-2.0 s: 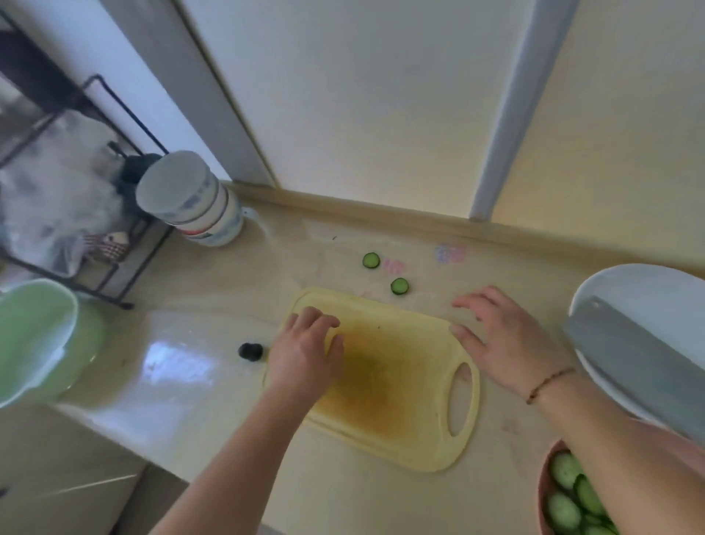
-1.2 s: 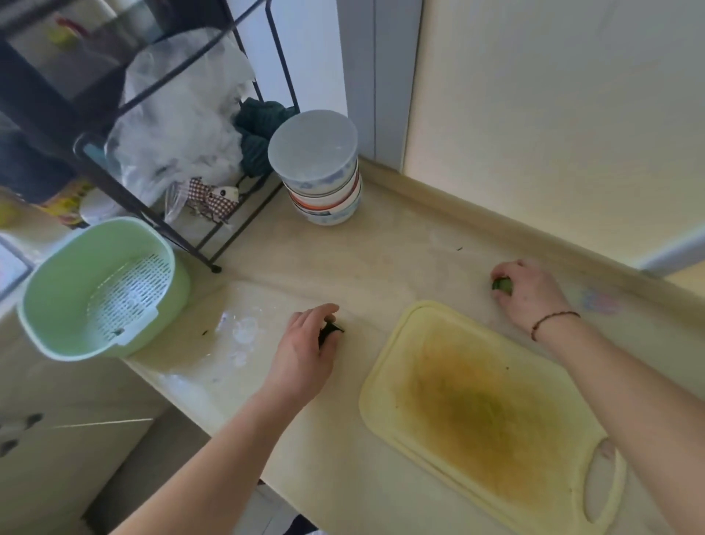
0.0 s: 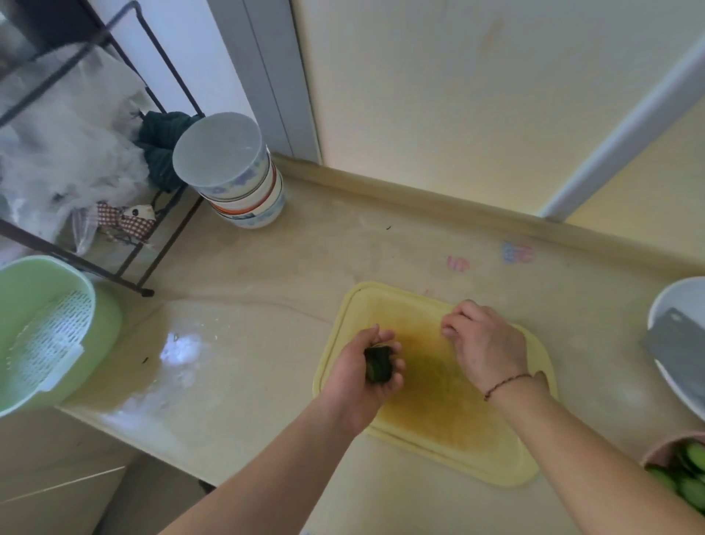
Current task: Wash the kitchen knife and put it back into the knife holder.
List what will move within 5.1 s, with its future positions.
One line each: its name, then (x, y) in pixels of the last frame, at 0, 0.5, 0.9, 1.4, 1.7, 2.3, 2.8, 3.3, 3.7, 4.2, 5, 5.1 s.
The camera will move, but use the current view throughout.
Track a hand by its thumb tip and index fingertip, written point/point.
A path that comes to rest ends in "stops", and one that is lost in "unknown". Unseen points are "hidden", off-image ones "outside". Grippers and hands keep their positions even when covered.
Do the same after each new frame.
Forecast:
cleaver with brown wooden handle: (681, 353) (681, 353) (681, 353) (681, 353) (681, 353) (681, 353) (681, 353) (681, 353) (681, 353) (686, 374) (552, 336) (489, 335)
dark green cucumber end piece: (378, 364) (330, 378) (301, 377) (319, 426) (332, 446) outside hidden hidden hidden hidden hidden hidden
left hand: (381, 328)/(396, 338) (335, 339)/(353, 345) (299, 341)/(323, 344) (304, 382)/(333, 379) (314, 400)/(343, 389) outside/(129, 521) outside/(118, 526) (334, 431)/(337, 430) (632, 430)/(670, 440) (674, 363)/(673, 357) (490, 350)/(500, 360) (413, 370)/(422, 383)
right hand: (448, 333)/(443, 340) (382, 221)/(378, 217) (402, 222)/(411, 221) (394, 261)/(399, 284) (332, 426)/(345, 430) outside (163, 502)/(167, 528) (362, 474)/(345, 464) outside outside outside (659, 393)/(633, 356)

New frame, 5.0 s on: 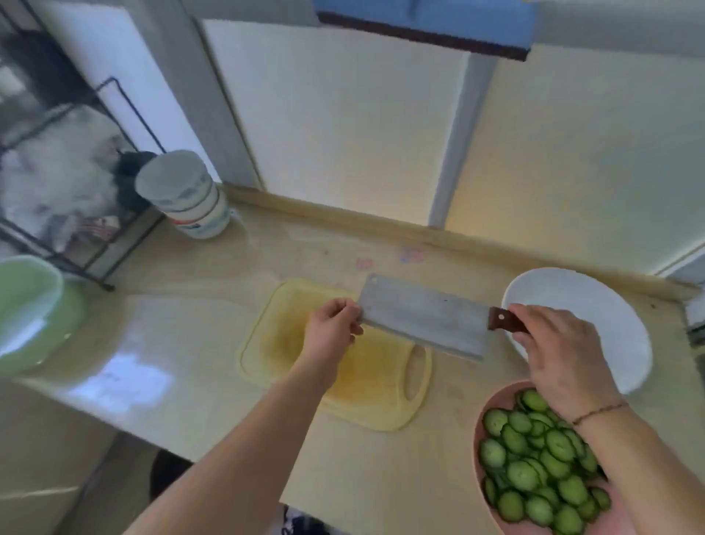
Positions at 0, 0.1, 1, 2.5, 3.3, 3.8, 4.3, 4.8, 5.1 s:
cleaver with brown wooden handle: (435, 318) (378, 318) outside outside outside outside outside outside outside
left hand: (356, 311)/(358, 314) (294, 325)/(294, 329) outside outside outside outside outside outside outside
right hand: (523, 332)/(513, 314) (452, 324)/(448, 306) outside outside outside outside outside outside outside

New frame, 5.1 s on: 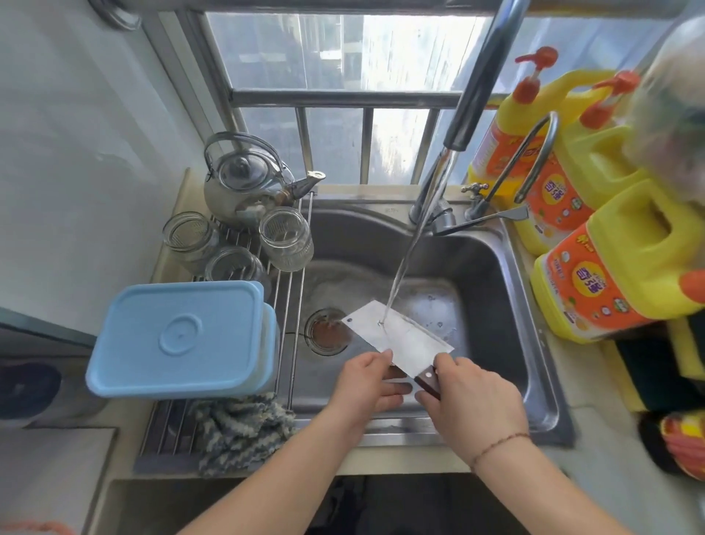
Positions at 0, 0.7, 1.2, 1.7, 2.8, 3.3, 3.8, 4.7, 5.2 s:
cleaver with brown wooden handle: (401, 340) (375, 311) (372, 305) (387, 318) (416, 388) (454, 406) outside hidden hidden
metal faucet lever: (485, 221) (487, 217) (475, 209) (475, 209) (475, 209) (475, 209) (475, 209) (475, 209) hidden
left hand: (388, 355)/(401, 364) (379, 331)/(379, 323) (376, 325)/(377, 317) (382, 330)/(390, 329) (370, 349)/(374, 338) (405, 391)/(415, 376) outside unknown
right hand: (414, 379)/(435, 366) (474, 249)/(485, 219) (432, 292)/(437, 290) (422, 368)/(413, 380) (463, 419)/(451, 440) (488, 511)/(494, 465) unknown

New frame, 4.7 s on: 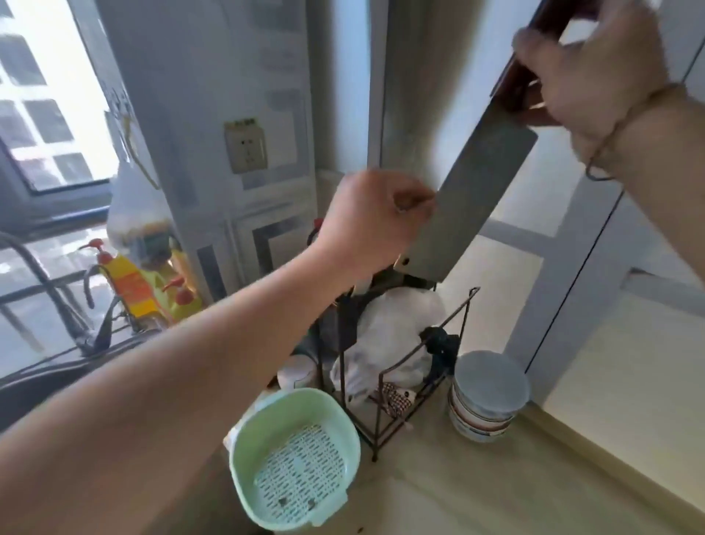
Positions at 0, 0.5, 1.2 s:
cleaver with brown wooden handle: (476, 176) (423, 123) (392, 153)
left hand: (426, 201)/(434, 203) (379, 143)/(386, 150) (375, 188)/(372, 181)
right hand: (504, 53)/(530, 39) (443, 33)/(456, 56) (382, 147)/(400, 120)

